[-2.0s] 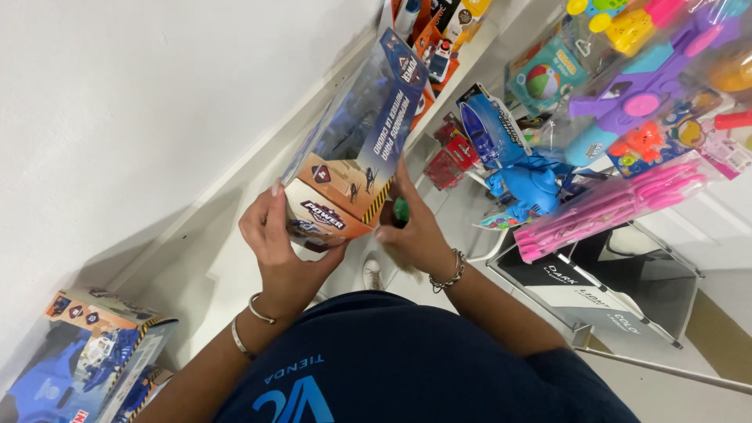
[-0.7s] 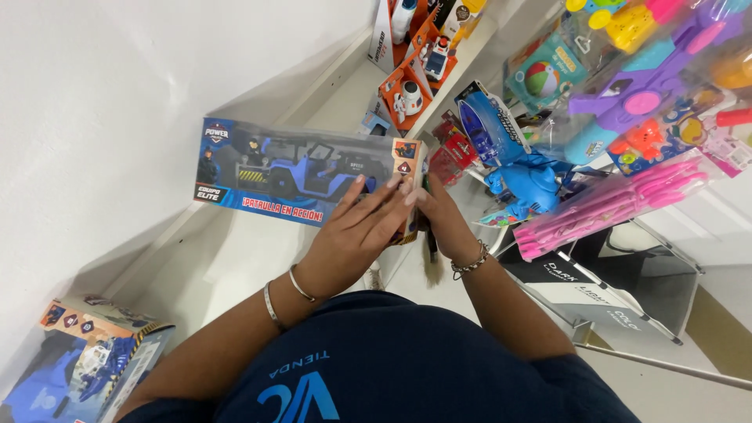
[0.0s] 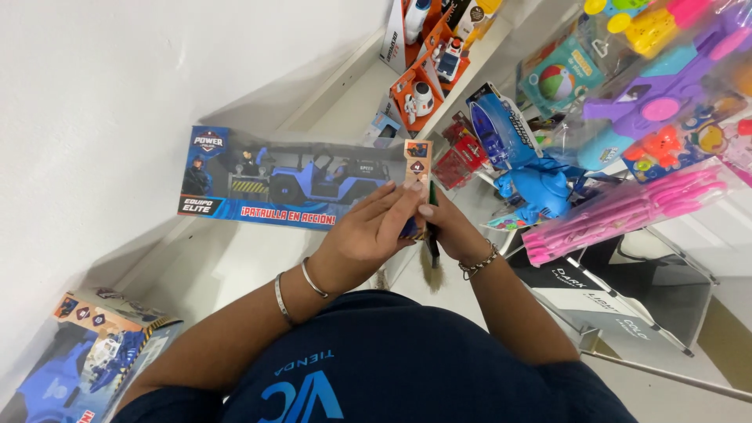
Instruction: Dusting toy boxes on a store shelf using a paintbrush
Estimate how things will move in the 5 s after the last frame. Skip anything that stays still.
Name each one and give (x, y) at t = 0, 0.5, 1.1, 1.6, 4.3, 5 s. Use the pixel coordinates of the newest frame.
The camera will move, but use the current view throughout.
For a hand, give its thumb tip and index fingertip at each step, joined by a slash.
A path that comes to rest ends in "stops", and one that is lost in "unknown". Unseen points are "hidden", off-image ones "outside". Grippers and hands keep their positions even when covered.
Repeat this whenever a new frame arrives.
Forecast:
blue police jeep toy box: (305, 181) (308, 184) (343, 193) (333, 194) (68, 261) (68, 261)
paintbrush with green and black handle: (432, 241) (436, 235) (459, 248) (460, 221) (428, 195) (482, 162)
left hand: (422, 231)/(423, 185) (400, 253)/(409, 184) (231, 198)/(233, 171) (237, 212)/(223, 174) (133, 292)/(101, 291) (390, 161)/(358, 131)
right hand: (415, 206)/(404, 175) (420, 206)/(410, 188) (464, 199)/(450, 180) (455, 190)/(446, 185) (398, 178)/(396, 177) (474, 143)/(460, 138)

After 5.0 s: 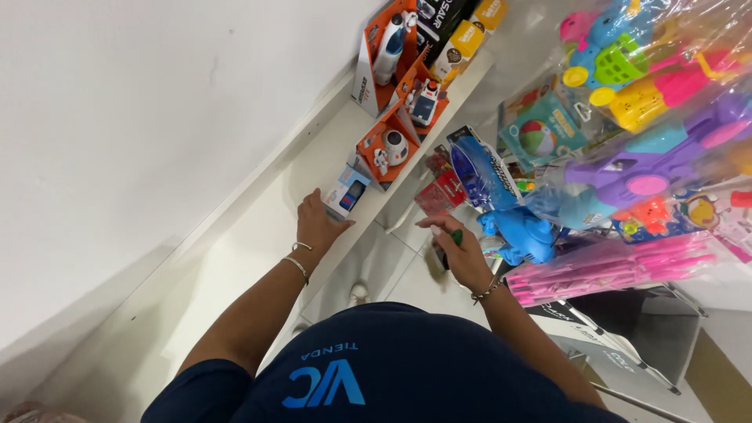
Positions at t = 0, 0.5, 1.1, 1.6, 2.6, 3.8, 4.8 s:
paintbrush with green and black handle: (444, 250) (426, 190) (344, 260) (345, 271) (338, 292) (346, 272) (345, 263)
small box with blue toy vehicle: (347, 193) (333, 187) (283, 220) (255, 231) (276, 211) (279, 234) (278, 229)
left hand: (352, 225)/(317, 191) (330, 220)/(306, 186) (286, 250)/(257, 208) (269, 257)/(234, 219) (260, 213)/(258, 218) (289, 270)/(250, 224) (278, 265)/(250, 218)
right hand: (435, 228)/(421, 220) (427, 199)/(427, 186) (344, 265)/(342, 258) (352, 281)/(344, 271) (348, 306)/(336, 297) (355, 285)/(346, 277) (362, 275)/(353, 264)

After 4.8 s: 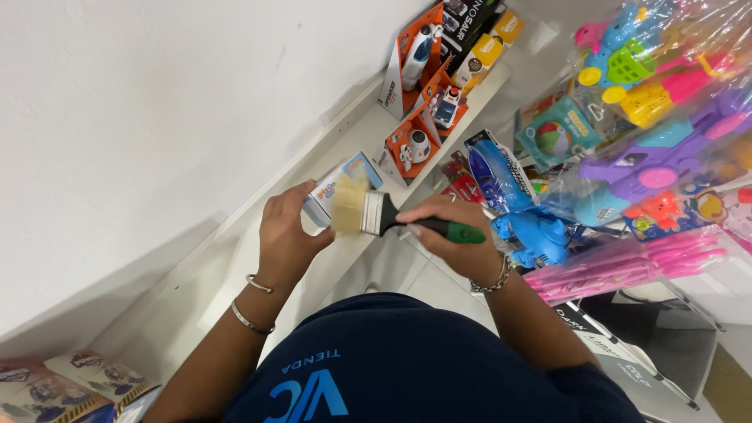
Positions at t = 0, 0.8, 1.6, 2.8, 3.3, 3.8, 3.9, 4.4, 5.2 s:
paintbrush with green and black handle: (399, 219) (426, 191) (414, 219) (398, 224) (417, 198) (410, 208) (411, 198) (413, 180) (422, 212)
small box with blue toy vehicle: (342, 188) (334, 195) (356, 196) (369, 235) (359, 201) (351, 165) (350, 164) (333, 167) (325, 179)
left hand: (330, 230)/(312, 185) (334, 230)/(304, 195) (345, 213)/(327, 192) (353, 239)/(344, 215) (344, 208)/(334, 194) (344, 173)/(329, 166) (343, 176)/(330, 167) (323, 180)/(315, 171) (298, 184)/(321, 193)
right hand: (413, 229)/(406, 220) (441, 193)/(431, 185) (396, 210)/(390, 186) (380, 212)/(381, 217) (401, 192)/(400, 180) (409, 207)/(405, 199) (410, 195)/(407, 193) (413, 190)/(413, 184) (427, 212)/(422, 208)

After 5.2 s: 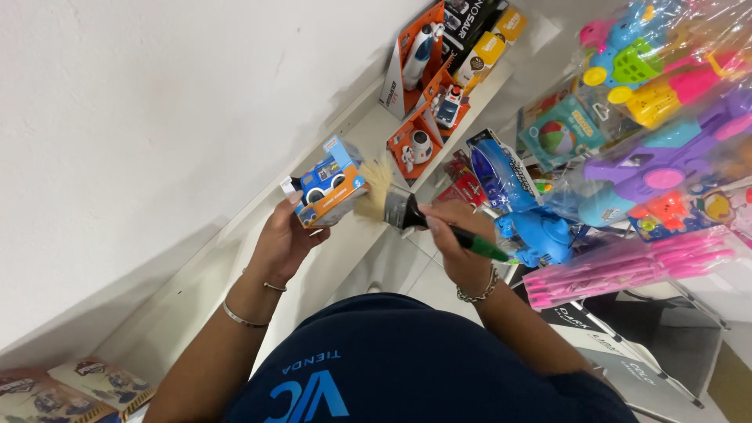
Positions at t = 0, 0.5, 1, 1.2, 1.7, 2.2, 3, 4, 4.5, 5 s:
paintbrush with green and black handle: (423, 219) (447, 197) (430, 226) (439, 225) (446, 238) (450, 235) (505, 216) (458, 220) (415, 249) (414, 260)
small box with blue toy vehicle: (325, 184) (343, 212) (379, 221) (388, 221) (392, 226) (395, 224) (380, 209) (361, 198) (340, 211) (93, 373)
left hand: (298, 191)/(321, 199) (317, 217)/(320, 198) (354, 243)/(333, 182) (373, 273)/(358, 187) (363, 243)/(383, 208) (370, 227)/(377, 213) (359, 218)/(371, 218) (341, 214)/(351, 198) (341, 245)/(313, 204) outside/(32, 381)
right hand: (429, 218)/(423, 214) (455, 178)/(444, 189) (392, 242)/(402, 185) (397, 241)/(411, 185) (402, 244)/(417, 193) (405, 242)/(419, 190) (497, 194)/(480, 179) (468, 202)/(461, 219) (404, 247)/(415, 250) (407, 254)/(414, 257)

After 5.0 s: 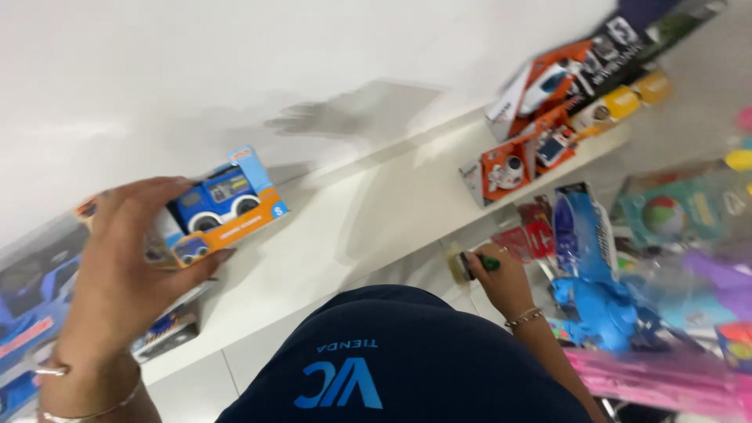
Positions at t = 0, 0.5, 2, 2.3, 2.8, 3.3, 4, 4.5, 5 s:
paintbrush with green and black handle: (472, 264) (446, 250) (560, 270) (560, 259) (541, 190) (547, 230) (561, 238) (586, 221) (561, 223)
small box with blue toy vehicle: (220, 208) outside hidden hidden hidden hidden hidden hidden hidden
orange astronaut and capsule toy box: (499, 172) (499, 172) (502, 170) (497, 169) (475, 202) (455, 177) (487, 186) (465, 189) (474, 207)
left hand: (220, 261)/(186, 190) outside (501, 157)/(488, 147) (491, 144)/(483, 149) (486, 159)/(480, 158) (449, 130)/(443, 130) (488, 164)/(477, 144) (461, 201)/(449, 154) (469, 225)/(470, 161)
right hand: (468, 256)/(472, 262) (440, 240)/(449, 245) (560, 277)/(562, 269) (559, 266)/(560, 257) (538, 211)/(547, 192) (542, 235)/(542, 227) (545, 221)/(548, 210) (562, 231)/(579, 211) (562, 219)/(554, 209)

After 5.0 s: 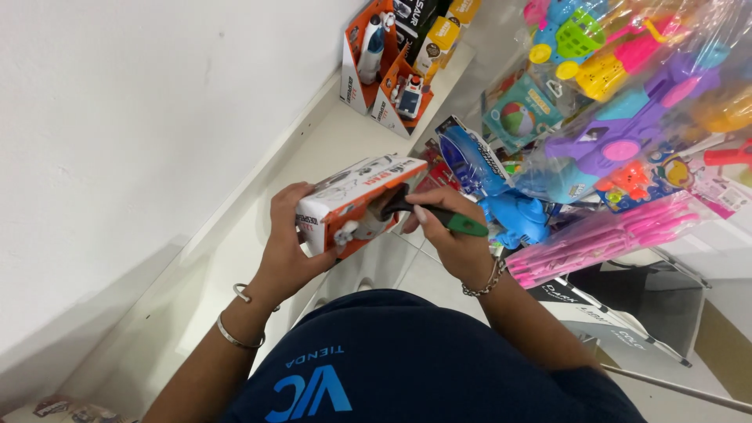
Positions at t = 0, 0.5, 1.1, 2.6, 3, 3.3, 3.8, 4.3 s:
paintbrush with green and black handle: (417, 209) (415, 200) (402, 247) (424, 208) (414, 214) (383, 222) (379, 241) (372, 229)
orange astronaut and capsule toy box: (358, 206) (342, 206) (320, 193) (326, 204) (343, 217) (341, 212) (324, 197) (311, 193)
left hand: (344, 248)/(311, 187) (326, 242)/(284, 187) (311, 232)/(262, 185) (312, 242)/(279, 200) (323, 250)/(296, 200) (329, 242)/(302, 199) (312, 225)/(278, 191) (297, 223)/(265, 193)
right hand: (415, 207)/(406, 198) (420, 191)/(414, 205) (401, 245)/(398, 248) (430, 215)/(417, 205) (423, 231)/(409, 219) (396, 239)/(387, 223) (383, 240)/(373, 233) (383, 238)/(373, 229)

